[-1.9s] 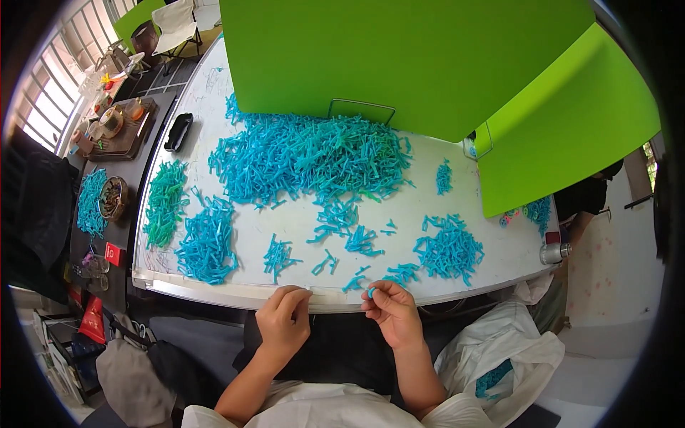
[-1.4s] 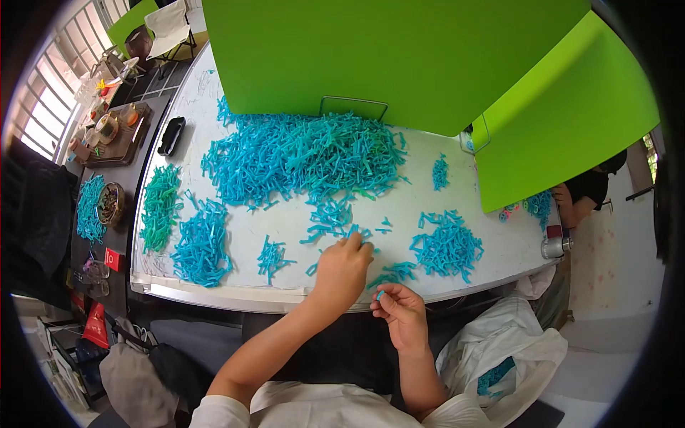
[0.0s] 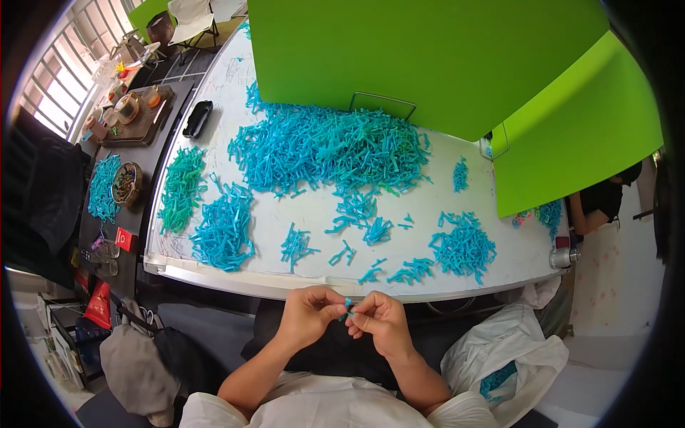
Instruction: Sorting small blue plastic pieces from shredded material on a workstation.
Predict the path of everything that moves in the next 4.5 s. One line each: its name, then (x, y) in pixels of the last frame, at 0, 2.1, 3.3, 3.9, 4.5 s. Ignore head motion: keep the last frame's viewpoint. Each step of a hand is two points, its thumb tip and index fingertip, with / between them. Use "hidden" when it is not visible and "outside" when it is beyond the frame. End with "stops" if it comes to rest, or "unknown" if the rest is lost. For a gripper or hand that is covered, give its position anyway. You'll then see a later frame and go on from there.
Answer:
small blue plastic piece: hidden hidden (386, 289) (363, 282) (359, 302)
thin blue plastic strip: (337, 257) hidden (335, 258) (352, 282) hidden
left hand: (345, 307)/(345, 303) (338, 271)/(337, 266) (332, 266)/(329, 260) (344, 290)/(343, 284) (345, 301)/(345, 296)
right hand: (352, 313)/(356, 312) (396, 293)/(401, 286) (379, 294)/(384, 282) (364, 291)/(362, 279) (355, 311)/(355, 299)

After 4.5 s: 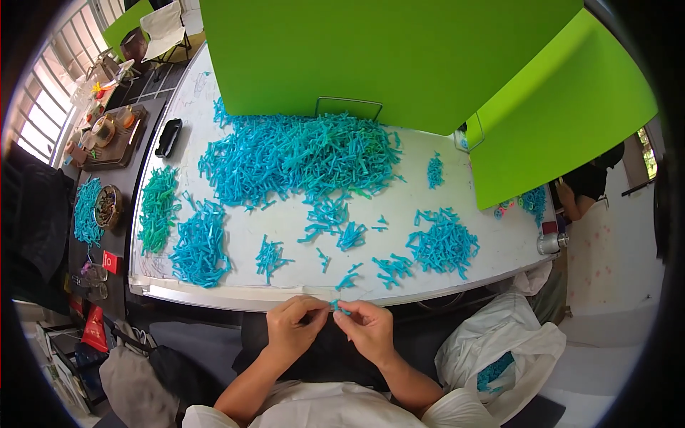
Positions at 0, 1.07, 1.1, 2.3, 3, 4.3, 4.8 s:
small blue plastic piece: hidden (392, 283) (392, 283) (358, 296) (341, 301) hidden hidden
left hand: (325, 308)/(324, 303) (316, 275)/(320, 269) (316, 268)/(320, 263) (319, 285)/(317, 281) (325, 302)/(323, 299) (335, 291)/(332, 285) (329, 278)/(328, 272)
right hand: (337, 317)/(336, 305) (396, 288)/(399, 279) (393, 289)/(397, 279) (356, 305)/(350, 290) (345, 306)/(340, 297) (372, 290)/(373, 278) (385, 293)/(387, 284)

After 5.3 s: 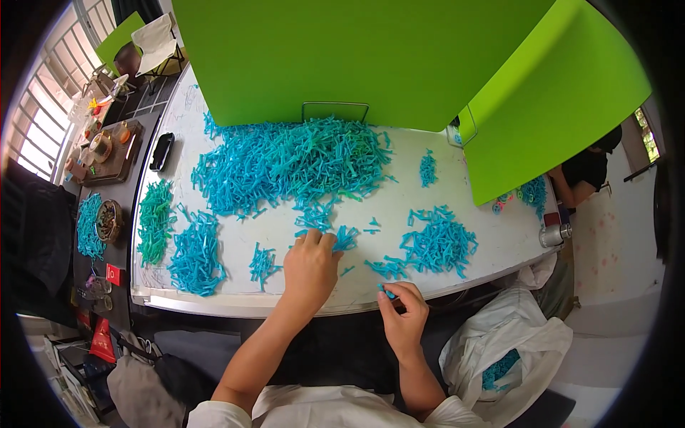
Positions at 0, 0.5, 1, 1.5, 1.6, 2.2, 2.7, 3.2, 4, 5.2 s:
small blue plastic piece: (386, 291) (383, 293) (379, 292) (357, 298) (354, 298) (354, 303) hidden hidden hidden hidden
small blue plastic piece: hidden hidden hidden hidden hidden hidden hidden (385, 273) (363, 300) (350, 310)
left hand: (336, 254)/(333, 246) (333, 266)/(327, 260) (352, 250)/(351, 246) (342, 292)/(336, 287) (341, 294)/(335, 288) (346, 303)/(342, 301) (351, 299)/(353, 295) (321, 265)/(321, 262) (323, 281)/(320, 277) (339, 309)/(337, 302)
right hand: (382, 294)/(384, 287) (377, 296)/(380, 288) (373, 296)/(376, 286) (362, 294)/(355, 289) (359, 296)/(353, 290) (355, 310)/(352, 304) (429, 262)/(436, 254) (382, 277)/(391, 270) (356, 306)/(366, 306) (346, 325)/(358, 324)

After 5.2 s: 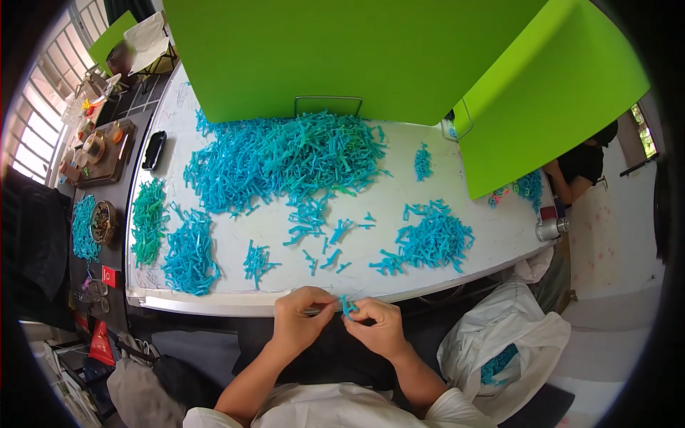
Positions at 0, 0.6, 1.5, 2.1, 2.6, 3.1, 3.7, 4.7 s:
small blue plastic piece: (347, 307) (448, 255) hidden hidden hidden hidden hidden hidden
small blue plastic piece: hidden hidden (350, 295) (357, 296) (358, 296) (354, 295) (353, 297) (328, 299)
left hand: (335, 306)/(333, 299) (369, 277)/(366, 274) (314, 269)/(312, 264) (307, 242)/(307, 236) (311, 232)/(316, 224) (298, 222)/(303, 218) (304, 228)/(308, 224) (315, 303)/(309, 299)
right hand: (343, 322)/(354, 321) (443, 257)/(449, 251) (348, 300)/(350, 293) (354, 299)/(357, 290) (354, 299)/(357, 291) (350, 298)/(354, 290) (351, 301)/(354, 292) (333, 307)/(330, 297)

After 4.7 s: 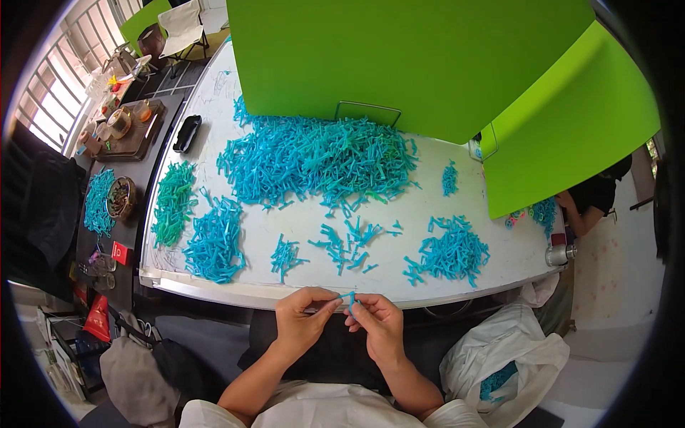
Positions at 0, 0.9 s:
left hand: (338, 302)/(332, 297) (355, 294)/(352, 281)
right hand: (355, 307)/(353, 298) (416, 281)/(418, 278)

